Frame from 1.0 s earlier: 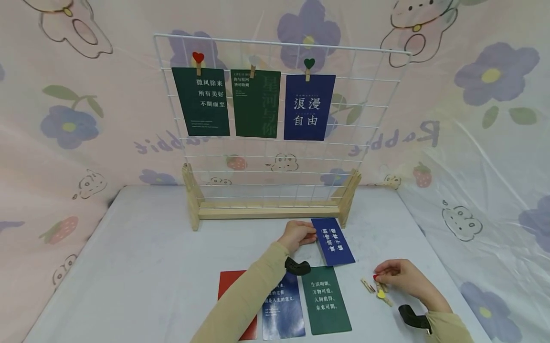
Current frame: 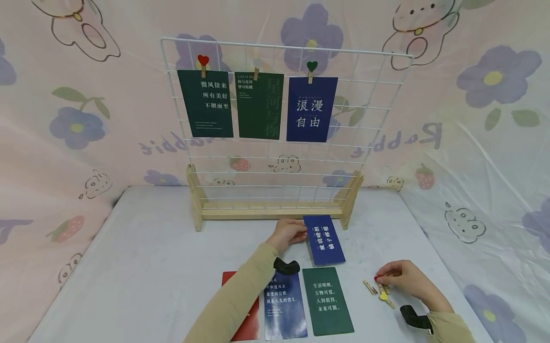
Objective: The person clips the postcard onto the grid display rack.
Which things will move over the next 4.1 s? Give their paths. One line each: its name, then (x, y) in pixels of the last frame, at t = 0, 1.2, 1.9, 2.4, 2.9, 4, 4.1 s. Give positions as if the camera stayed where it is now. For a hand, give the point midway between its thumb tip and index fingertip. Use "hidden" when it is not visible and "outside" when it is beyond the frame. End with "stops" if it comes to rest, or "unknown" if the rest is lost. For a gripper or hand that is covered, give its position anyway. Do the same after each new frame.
blue postcard with large sideways white text: (324, 239) (316, 235) (318, 212) (330, 189) (336, 164) (347, 134) (347, 132)
wooden clip with red heart: (378, 283) (364, 262) (366, 232) (362, 210) (359, 188) (365, 143) (367, 140)
left hand: (309, 229) (304, 220) (305, 199) (315, 175) (320, 150) (332, 119) (332, 117)
right hand: (381, 281) (368, 261) (366, 228) (366, 208) (362, 185) (371, 139) (373, 134)

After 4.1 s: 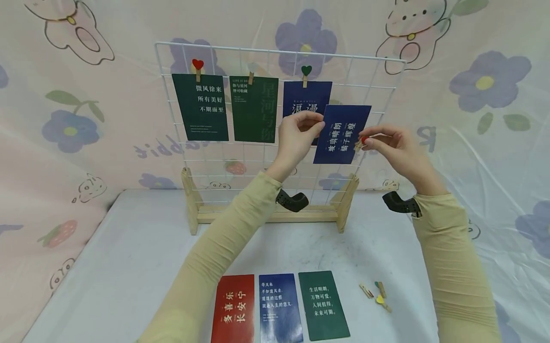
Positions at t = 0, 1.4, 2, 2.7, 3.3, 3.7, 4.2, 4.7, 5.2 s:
blue postcard with large sideways white text: (341, 135) (349, 118) stops
wooden clip with red heart: (361, 143) (377, 81) (371, 79) (366, 81) (361, 82) stops
left hand: (327, 120) (335, 102) (338, 99) (339, 98) (338, 97) (338, 98) (337, 99) (335, 100) (331, 110)
right hand: (367, 138) (389, 72) (383, 69) (376, 70) (370, 69) (367, 71) (368, 69) (376, 72) (378, 91)

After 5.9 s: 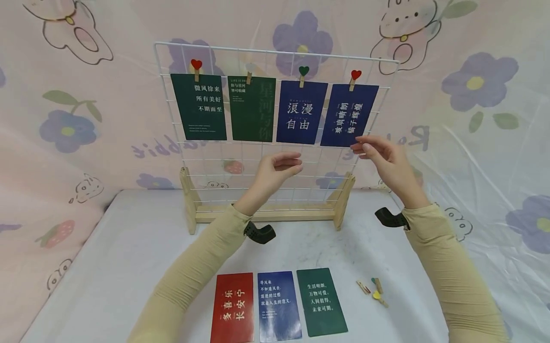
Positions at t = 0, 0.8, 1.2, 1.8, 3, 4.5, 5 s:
left hand: (304, 161) (276, 192) (257, 212) (241, 226) (217, 257) (221, 279) (221, 279)
right hand: (363, 143) (365, 187) (362, 205) (357, 222) (357, 259) (362, 275) (361, 274)

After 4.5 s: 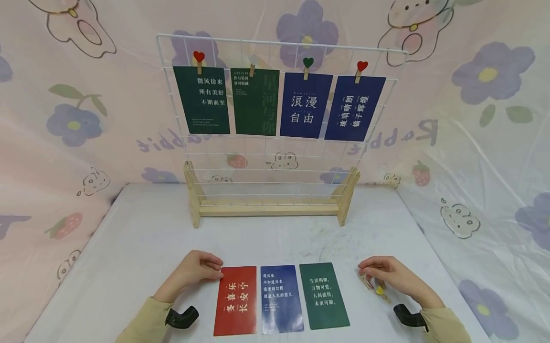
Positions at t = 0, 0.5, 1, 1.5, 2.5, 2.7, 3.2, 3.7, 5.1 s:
wooden clip with red heart: (367, 282) (367, 282) (367, 282) (367, 282) (366, 280) (365, 280) (364, 281) (357, 275) (359, 276)
right hand: (366, 271) (365, 270) (366, 269) (369, 271) (366, 282) (367, 282) (364, 283) (356, 276) (366, 277)

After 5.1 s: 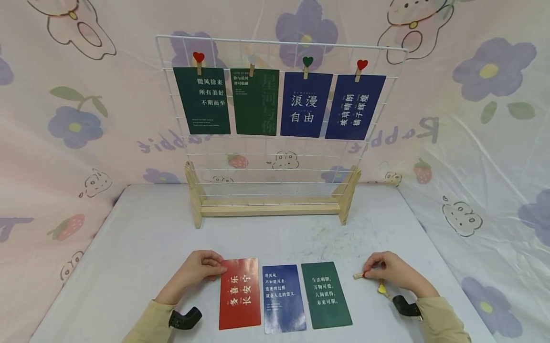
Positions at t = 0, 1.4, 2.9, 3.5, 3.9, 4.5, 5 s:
red postcard with white text: (240, 293) (235, 270) (228, 204) (224, 189) (220, 182) (219, 175) (217, 174)
wooden clip with red heart: (361, 275) (319, 223) (267, 179) (248, 164) (239, 161) (230, 154) (227, 149)
left hand: (226, 268) (225, 247) (212, 187) (207, 174) (205, 166) (203, 158) (200, 157)
right hand: (368, 276) (324, 223) (268, 175) (252, 160) (242, 155) (232, 148) (230, 143)

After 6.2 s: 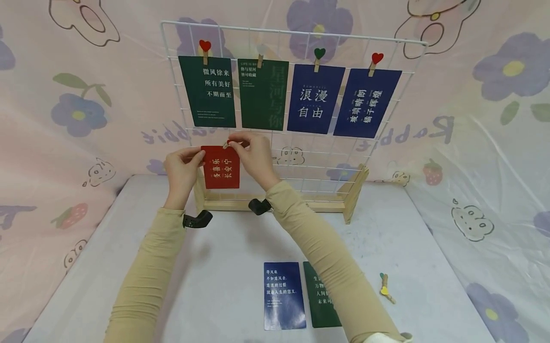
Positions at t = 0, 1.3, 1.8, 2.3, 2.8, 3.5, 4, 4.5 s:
left hand: (204, 149) (203, 149) (203, 150) (204, 150) (202, 152) (235, 186) (248, 202) (250, 213)
right hand: (230, 139) (221, 142) (220, 141) (226, 144) (236, 150) (261, 170) (287, 191) (316, 205)

